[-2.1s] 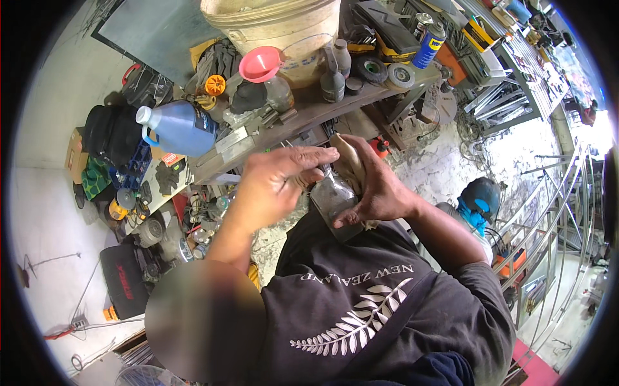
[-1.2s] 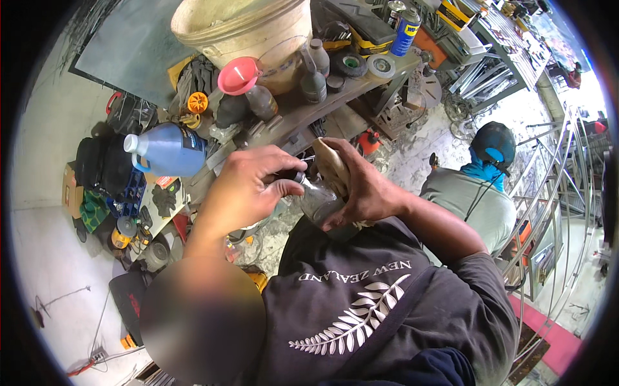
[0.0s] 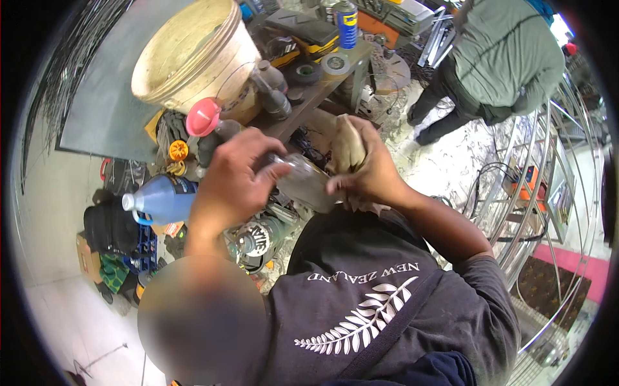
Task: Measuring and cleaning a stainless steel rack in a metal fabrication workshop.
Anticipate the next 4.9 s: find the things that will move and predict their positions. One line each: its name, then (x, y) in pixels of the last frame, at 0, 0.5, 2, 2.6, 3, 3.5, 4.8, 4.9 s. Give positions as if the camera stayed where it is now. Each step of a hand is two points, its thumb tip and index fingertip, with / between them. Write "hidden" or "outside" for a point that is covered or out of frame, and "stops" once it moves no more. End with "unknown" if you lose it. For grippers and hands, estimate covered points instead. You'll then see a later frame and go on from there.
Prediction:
small clear bottle with black cap: (304, 181) (260, 115) hidden (256, 115) (256, 115) hidden hidden hidden
beige cleaning rag: (347, 154) (416, 152) (495, 270) (495, 262) (497, 257) (495, 248) (501, 235) (502, 235)
left hand: (289, 172)/(284, 153) (245, 108)/(244, 95) (250, 116)/(239, 93) (314, 169)/(318, 151) (318, 199)/(328, 175) (355, 182)/(366, 164) (369, 150)/(365, 144) (379, 157)/(377, 154)
right hand: (328, 190)/(341, 122) (399, 150)/(421, 123) (502, 261)/(517, 247) (501, 256)/(517, 250) (502, 253)/(517, 249) (499, 247)/(513, 244) (495, 241)/(508, 237) (495, 241)/(508, 238)

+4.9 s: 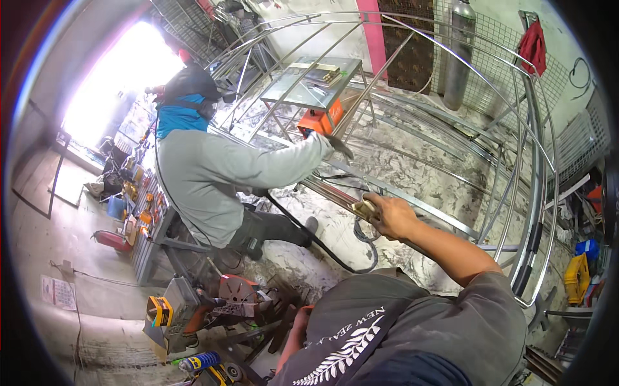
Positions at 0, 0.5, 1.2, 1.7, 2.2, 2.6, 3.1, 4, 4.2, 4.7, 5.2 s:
beige cleaning rag: (366, 209) (376, 207) (367, 205) (303, 175) (284, 166) (281, 158) (242, 89) (197, 101) (201, 104) (203, 102) (196, 96)
left hand: (317, 312)/(315, 309) (348, 341)/(344, 341) (353, 341)/(348, 339) (296, 294)/(293, 293) (264, 229)/(264, 228) (247, 196)/(250, 196) (218, 181)/(220, 182) (200, 167)/(203, 167) (196, 163)/(199, 163) (181, 152)/(182, 153) (178, 146)/(180, 148)
right hand: (374, 218)/(368, 197) (378, 211)/(374, 187) (372, 198)/(361, 179) (293, 165)/(285, 151) (287, 167)/(277, 153) (286, 149)/(284, 137) (247, 92)/(237, 84) (200, 99)/(196, 93) (204, 103)/(199, 99) (204, 103)/(202, 100) (197, 96)/(198, 93)

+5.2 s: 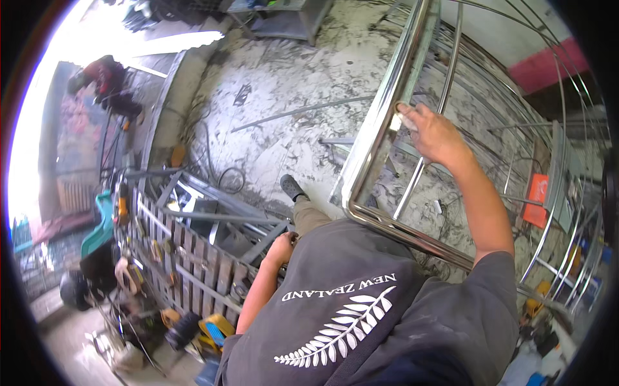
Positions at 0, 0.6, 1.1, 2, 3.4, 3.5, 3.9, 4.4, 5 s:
beige cleaning rag: (402, 122) (419, 198) (439, 120) (421, 72) (432, 39) (430, 39) (428, 38) (429, 50) (437, 22)
left hand: (298, 241)/(295, 236) (232, 167)/(233, 161) (240, 137)/(241, 133) (272, 27)/(272, 27) outside outside outside outside outside
right hand: (421, 134)/(403, 108) (427, 171)/(443, 148) (456, 92)/(468, 79) (404, 34)/(406, 34) (399, 14)/(412, 13) (397, 17)/(410, 16) (399, 17)/(407, 15) (414, 39)/(417, 42) (420, 6)/(418, 10)

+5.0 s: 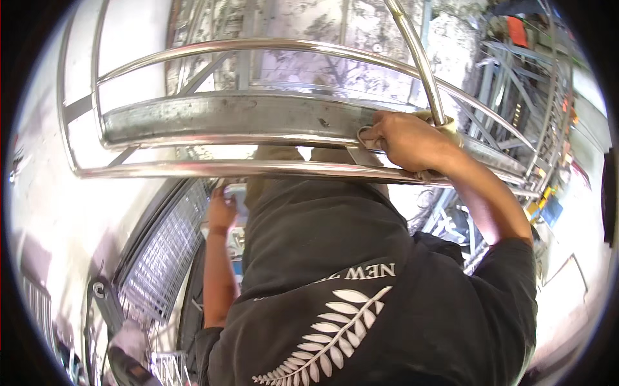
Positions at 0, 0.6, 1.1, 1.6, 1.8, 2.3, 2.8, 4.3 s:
beige cleaning rag: (435, 127) (434, 135) (419, 129) (312, 85) (296, 98) (238, 92) (209, 81) (434, 132)
left hand: (232, 195)/(227, 184) (210, 196)/(204, 185) (215, 202)/(208, 191) (203, 192)/(202, 185) (203, 195)/(200, 188) (202, 203)/(194, 192) (205, 209)/(197, 199) (186, 159)/(185, 149)
right hand: (378, 141)/(368, 133) (358, 146)/(343, 142) (310, 140)/(299, 141) (248, 145)/(236, 136) (212, 146)/(200, 140) (165, 140)/(152, 137) (166, 137)/(147, 142) (384, 127)/(390, 121)

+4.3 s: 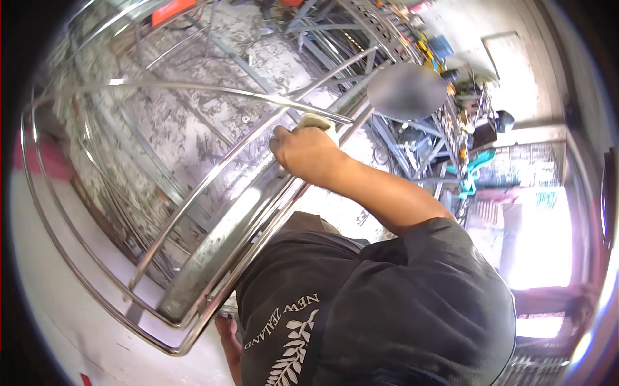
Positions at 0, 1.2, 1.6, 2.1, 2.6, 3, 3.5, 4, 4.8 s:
beige cleaning rag: (315, 125) (398, 222) (397, 142) (376, 77) (375, 89) (418, 76) (429, 72) stops
yellow and black tape measure: hidden hidden (417, 71) (417, 71) (417, 71) (417, 71) (417, 71) (413, 69) (426, 87)
left hand: (230, 314)/(222, 309) (284, 189)/(281, 178) (353, 117)/(362, 97) (346, 108)/(350, 88) (340, 107)/(339, 88) (359, 147)/(348, 134) (369, 155)/(358, 153) (412, 92)/(403, 92) (418, 96)/(410, 92)
right hand: (292, 157)/(291, 150) (406, 208)/(400, 201) (393, 131)/(389, 118) (378, 81)/(372, 69) (374, 91)/(367, 84) (419, 73)/(416, 69) (405, 84)/(400, 69) (414, 80)/(404, 65) (425, 94)/(412, 82)

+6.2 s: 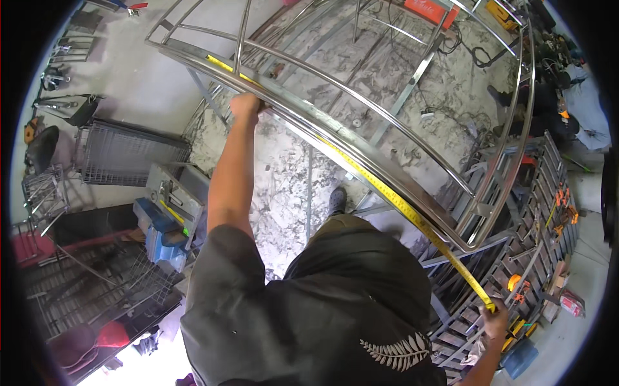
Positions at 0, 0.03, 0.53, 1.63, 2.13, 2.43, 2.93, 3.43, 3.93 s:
yellow and black tape measure: (493, 310) (496, 308) (464, 264) hidden (469, 255) (492, 287) hidden hidden hidden
left hand: (268, 90)/(270, 97) (264, 86)/(265, 94) (338, 168)/(333, 152) (319, 152)/(304, 127) (319, 153)/(306, 117) (316, 153)/(304, 119) (310, 154)/(300, 114) (305, 155)/(288, 112) (305, 153)/(291, 110)
right hand: (481, 308)/(486, 301) (485, 306)/(489, 301) (462, 260)/(461, 261) (451, 241)/(451, 240) (466, 255)/(466, 255) (489, 281)/(489, 285) (466, 255)/(465, 255) (460, 252)/(460, 251) (461, 247)/(463, 245)

